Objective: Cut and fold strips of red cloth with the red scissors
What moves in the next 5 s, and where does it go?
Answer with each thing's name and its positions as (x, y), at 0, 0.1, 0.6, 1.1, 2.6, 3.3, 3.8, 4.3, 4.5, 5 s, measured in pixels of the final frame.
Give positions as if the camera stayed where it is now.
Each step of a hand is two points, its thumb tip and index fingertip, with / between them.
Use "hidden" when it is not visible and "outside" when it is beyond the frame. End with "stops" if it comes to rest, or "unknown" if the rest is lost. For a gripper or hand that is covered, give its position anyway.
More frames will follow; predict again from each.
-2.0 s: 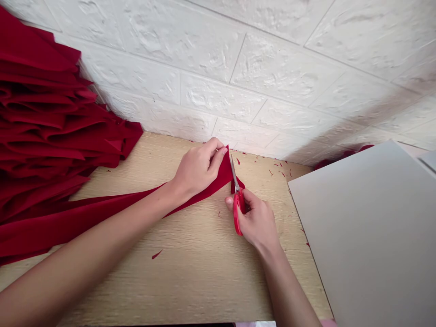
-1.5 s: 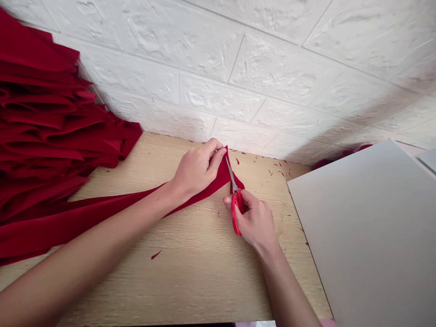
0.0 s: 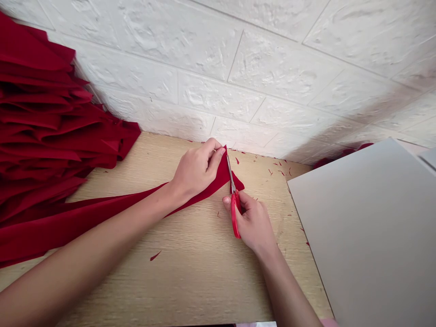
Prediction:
left hand: (222, 151)/(219, 158) (221, 150)/(219, 158) (221, 150)/(219, 158) (222, 151)/(219, 159) (227, 157)/(226, 165) (227, 158)/(224, 166) (228, 158)/(227, 167) stops

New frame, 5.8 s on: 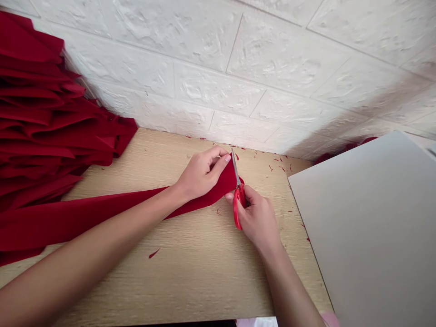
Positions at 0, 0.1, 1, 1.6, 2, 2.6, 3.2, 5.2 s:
red-handled scissors: (238, 188) (239, 188) (256, 173) stops
red cloth strip: (116, 205) (116, 205) (119, 209) (122, 206) (123, 206) (139, 204) (212, 196) (188, 224)
left hand: (230, 157)/(230, 166) (230, 157)/(227, 167) (232, 178)/(232, 177) (231, 183)/(230, 184) (225, 162)/(230, 174) (242, 182)/(235, 173) (209, 208)/(209, 200) (174, 182)/(176, 186)
right hand: (227, 191)/(239, 205) (228, 191)/(240, 205) (258, 179)/(265, 178) (243, 183)/(233, 180) (235, 183)/(243, 170) (243, 181)/(239, 189) (314, 172)/(293, 176) (225, 199)/(212, 197)

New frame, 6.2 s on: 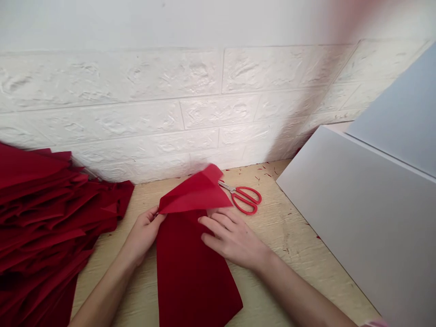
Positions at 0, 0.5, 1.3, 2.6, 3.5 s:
red cloth strip: (191, 254) (190, 248) (189, 250) (185, 243) (194, 236)
left hand: (175, 211)/(175, 209) (150, 224)/(158, 213) (156, 311)/(191, 267) (171, 243)/(161, 234) (171, 242)/(174, 225)
right hand: (208, 233)/(206, 240) (220, 234)/(212, 239) (220, 238)/(210, 242) (208, 240)/(211, 239) (211, 219)/(211, 200)

